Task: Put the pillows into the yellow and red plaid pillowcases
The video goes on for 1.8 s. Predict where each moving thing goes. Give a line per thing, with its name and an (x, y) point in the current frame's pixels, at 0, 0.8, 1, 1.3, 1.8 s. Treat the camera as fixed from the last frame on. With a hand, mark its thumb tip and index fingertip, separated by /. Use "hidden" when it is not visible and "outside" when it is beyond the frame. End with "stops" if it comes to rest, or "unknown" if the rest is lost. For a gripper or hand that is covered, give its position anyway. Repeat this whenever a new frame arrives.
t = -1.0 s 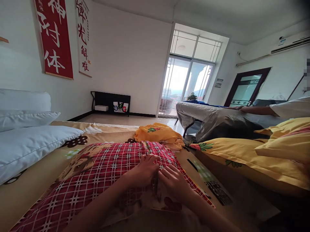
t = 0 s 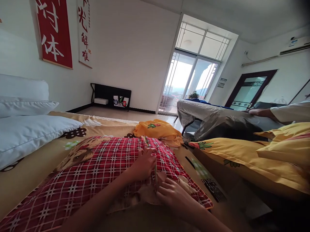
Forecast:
right hand: (157, 196)/(160, 199) (159, 190)/(160, 192) (156, 189)/(158, 192) (156, 187)/(156, 188) (158, 187)/(156, 189)

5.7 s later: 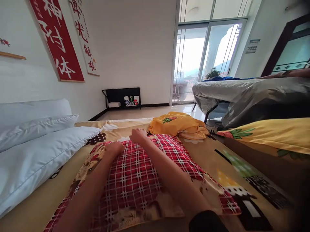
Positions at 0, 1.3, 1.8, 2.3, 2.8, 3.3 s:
pillow in red plaid pillowcase: (138, 177) (138, 176) (138, 178) (136, 167) (135, 173) (140, 179)
left hand: (124, 146)/(120, 147) (98, 169)/(100, 159) unknown

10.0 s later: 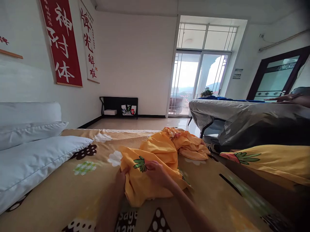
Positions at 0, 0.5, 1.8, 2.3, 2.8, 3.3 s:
yellow carrot-print pillowcase: (151, 166) (149, 169) (149, 167) (148, 165) (150, 164) (144, 167)
left hand: (129, 167)/(129, 165) (123, 166)/(116, 156) (137, 170)/(138, 173) (127, 165)/(125, 161) (134, 171)/(135, 179) (98, 163)/(102, 173)
right hand: (148, 173)/(144, 168) (155, 165)/(156, 169) (155, 177)/(155, 177) (166, 159)/(165, 158) (147, 181)/(148, 179) (173, 162)/(171, 163)

